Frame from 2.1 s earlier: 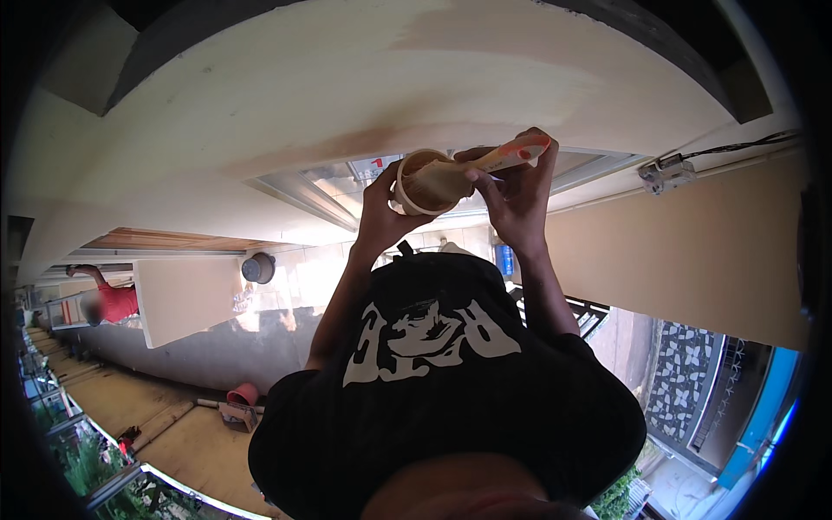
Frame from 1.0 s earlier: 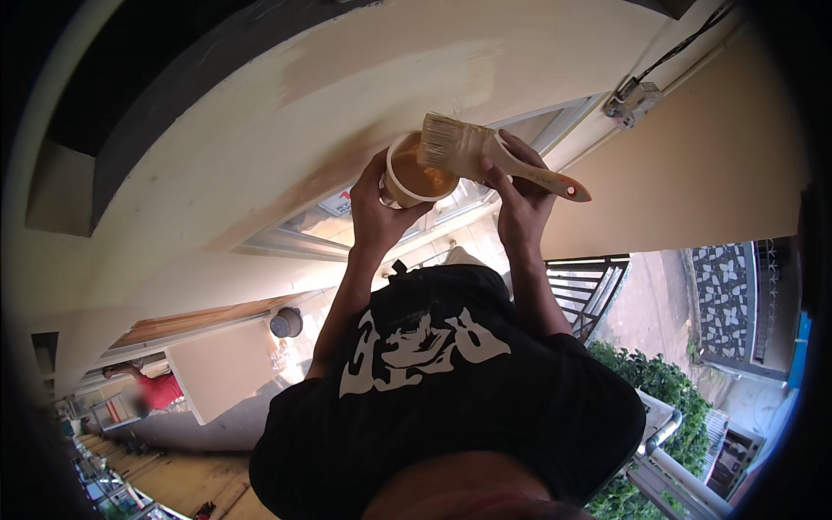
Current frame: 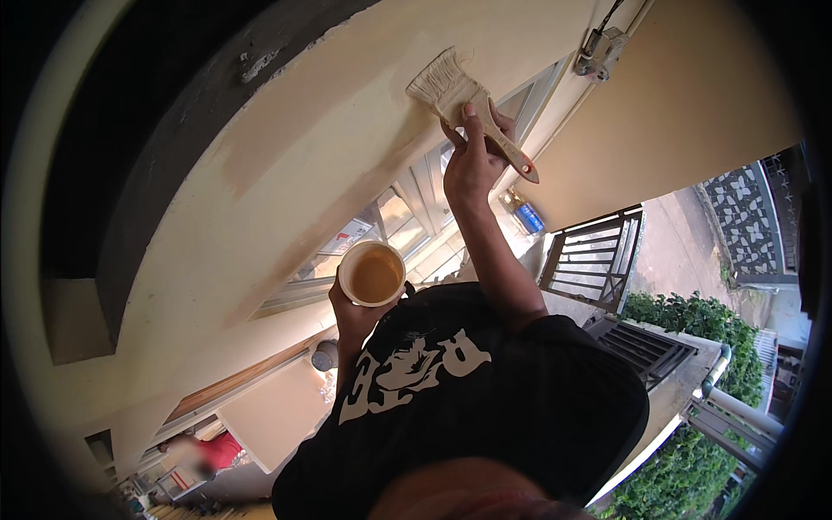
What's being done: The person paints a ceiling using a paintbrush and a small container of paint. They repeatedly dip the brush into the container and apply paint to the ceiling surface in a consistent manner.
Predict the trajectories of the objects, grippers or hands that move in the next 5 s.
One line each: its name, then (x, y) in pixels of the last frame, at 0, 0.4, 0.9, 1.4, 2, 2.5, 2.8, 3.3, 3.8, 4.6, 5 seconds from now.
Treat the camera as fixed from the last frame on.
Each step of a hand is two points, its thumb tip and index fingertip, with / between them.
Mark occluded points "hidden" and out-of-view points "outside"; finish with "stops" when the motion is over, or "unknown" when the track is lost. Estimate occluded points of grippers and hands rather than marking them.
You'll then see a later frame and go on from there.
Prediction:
small white paint cup: (372, 274) (378, 259) (375, 266) (376, 274) (365, 276) (369, 281) (376, 281) (372, 286) (364, 297) (352, 292) (341, 299)
wide paintbrush with orange-tipped handle: (469, 108) (470, 141) (472, 147) (466, 84) (435, 108) (459, 176) (414, 149) (338, 219) (310, 249) (266, 229) (267, 214)
left hand: (402, 291)/(369, 257) (406, 278)/(382, 245) (400, 283)/(375, 246) (402, 293)/(373, 252) (393, 293)/(364, 256) (394, 299)/(364, 264) (401, 300)/(370, 263) (395, 301)/(362, 265) (391, 307)/(359, 276) (377, 306)/(342, 279) (369, 309)/(331, 284)
right hand: (471, 110)/(485, 111) (462, 133)/(477, 139) (473, 142)/(485, 147) (468, 83)/(489, 87) (438, 102)/(460, 108) (453, 167)/(467, 174) (397, 154)/(426, 146) (326, 221)/(332, 208) (301, 245)/(298, 241) (261, 229)/(250, 215) (256, 201)/(246, 194)

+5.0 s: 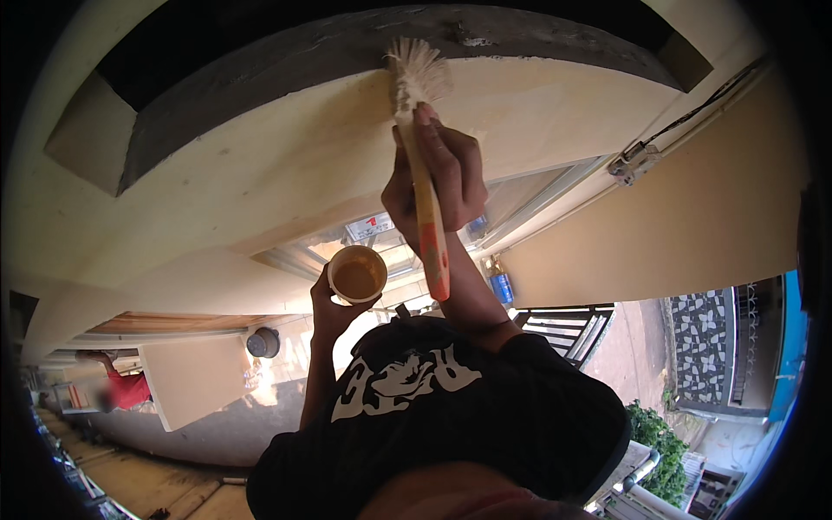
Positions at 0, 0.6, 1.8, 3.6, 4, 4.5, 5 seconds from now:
small white paint cup: (356, 274) (358, 275) (362, 278) (349, 270) (368, 245) (347, 245) (339, 246)
wide paintbrush with orange-tipped handle: (417, 143) (504, 151) (433, 158) (446, 187) (397, 225) (347, 240) (343, 241)
left hand: (380, 294)/(353, 257) (378, 296)/(352, 258) (381, 297)/(353, 259) (375, 292)/(347, 257) (393, 261)/(357, 220) (372, 251)/(329, 221) (366, 254)/(316, 224)
right hand: (405, 129)/(422, 115) (487, 161)/(516, 152) (421, 152)/(429, 163) (423, 191)/(446, 171) (388, 244)/(394, 211) (354, 247)/(350, 233) (340, 252)/(335, 237)

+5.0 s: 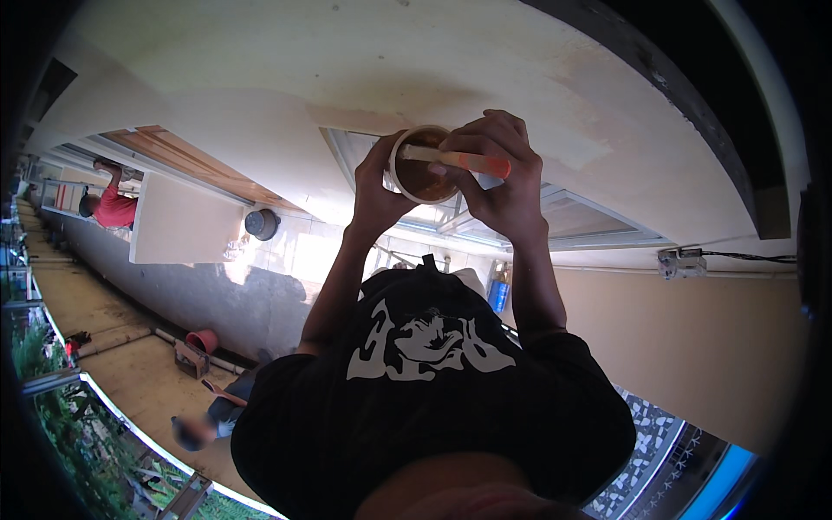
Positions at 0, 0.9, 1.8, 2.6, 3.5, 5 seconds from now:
small white paint cup: (424, 165) (431, 170) (465, 175) (429, 190) (441, 201) (455, 200)
wide paintbrush with orange-tipped handle: (450, 159) (489, 192) (581, 174) (617, 176) (616, 184) (671, 179)
left hand: (444, 187)/(415, 133) (442, 199)/(417, 145) (469, 206)/(457, 152) (441, 216)/(425, 177) (450, 229)/(440, 185) (458, 229)/(456, 183)
right hand: (438, 168)/(447, 150) (513, 207)/(507, 190) (574, 198)/(561, 201) (619, 203)/(596, 205) (613, 204)/(595, 216) (673, 209)/(671, 204)

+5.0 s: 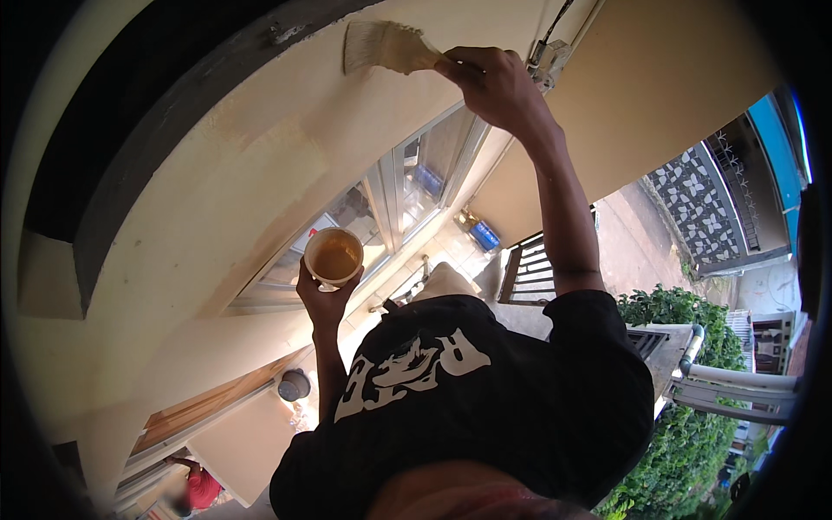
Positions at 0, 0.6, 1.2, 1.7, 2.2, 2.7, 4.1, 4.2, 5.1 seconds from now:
small white paint cup: (334, 257) (331, 258) (325, 270) (334, 270) (299, 296) (311, 288) (312, 262) (314, 260) (309, 254)
wide paintbrush with orange-tipped handle: (416, 53) (311, 178) (383, 130) (286, 158) (295, 181) (328, 223) (305, 271) (306, 268) (317, 245)
left hand: (359, 270)/(322, 247) (359, 271)/(321, 245) (352, 278)/(316, 257) (358, 278)/(317, 256) (327, 297)/(286, 289) (338, 291)/(296, 279) (335, 266)/(289, 251) (336, 265)/(291, 249) (338, 260)/(292, 246)
right hand: (445, 68)/(444, 65) (369, 169)/(377, 160) (400, 146)/(413, 150) (308, 182)/(315, 204) (318, 186)/(318, 210) (340, 235)/(342, 252) (311, 249)/(314, 243) (313, 247)/(315, 241) (348, 234)/(342, 226)

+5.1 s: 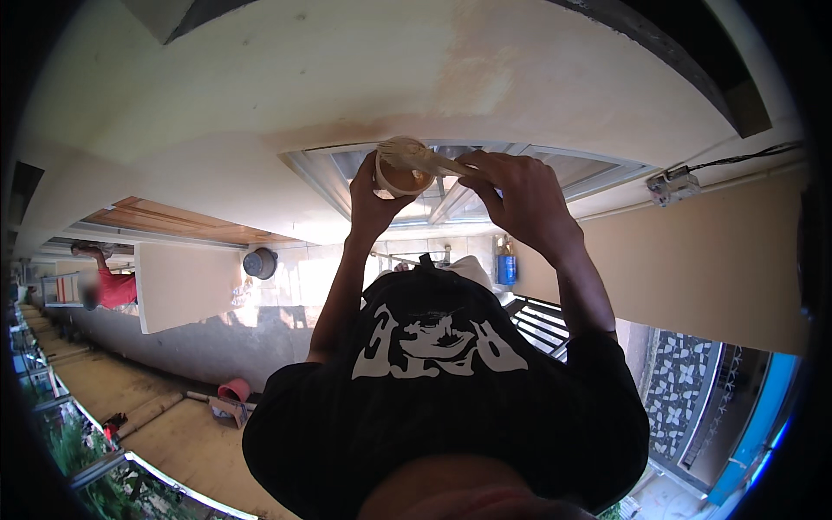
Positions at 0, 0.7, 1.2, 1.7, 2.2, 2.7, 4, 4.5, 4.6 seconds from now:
small white paint cup: (404, 166) (408, 171) (379, 188) (366, 193) (365, 197) (374, 192) (375, 189) (373, 198) (369, 196)
wide paintbrush with orange-tipped handle: (434, 164) (460, 130) (467, 159) (551, 75) (457, 178) (523, 105) (549, 100) (488, 163) (511, 134)
left hand: (424, 192)/(395, 148) (425, 196)/(401, 152) (400, 209)/(374, 171) (386, 211)/(358, 178) (385, 214)/(359, 181) (393, 209)/(370, 175) (392, 210)/(370, 175) (390, 216)/(367, 183) (388, 214)/(365, 180)
right hand: (468, 177)/(467, 167) (464, 160)/(448, 159) (482, 168)/(458, 175) (558, 97)/(514, 94) (466, 178)/(448, 190) (531, 125)/(503, 139) (561, 117)/(537, 141) (494, 171)/(475, 185) (519, 147)/(495, 161)

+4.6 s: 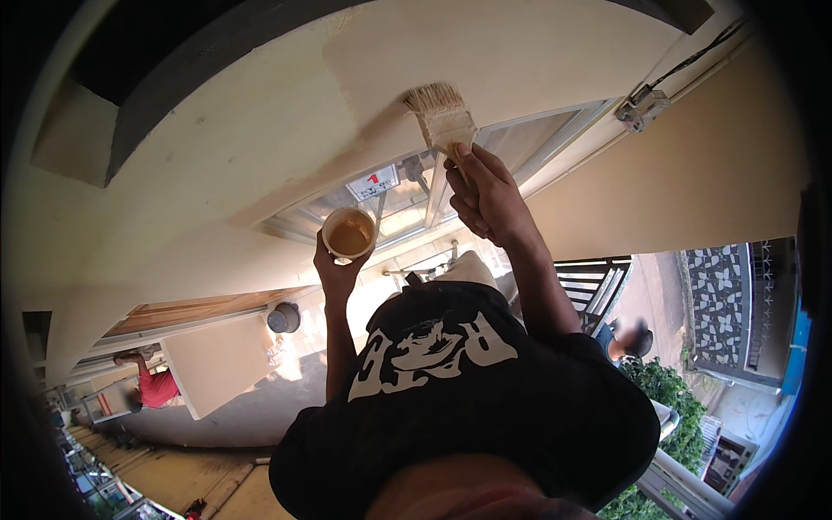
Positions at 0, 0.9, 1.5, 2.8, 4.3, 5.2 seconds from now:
small white paint cup: (348, 234) (365, 227) (357, 235) (366, 227) (371, 229) (352, 243)
wide paintbrush with orange-tipped handle: (451, 133) (436, 157) (408, 136) (483, 79) (410, 95) (378, 84)
left hand: (372, 245)/(339, 221) (386, 241)/(355, 213) (381, 247)/(348, 221) (389, 242)/(358, 211) (392, 245)/(361, 216) (374, 255)/(341, 230)
right hand: (463, 143)/(445, 165) (440, 166)/(431, 179) (423, 145)/(405, 165) (493, 93)/(472, 110) (416, 125)/(405, 145) (381, 108)/(372, 107)

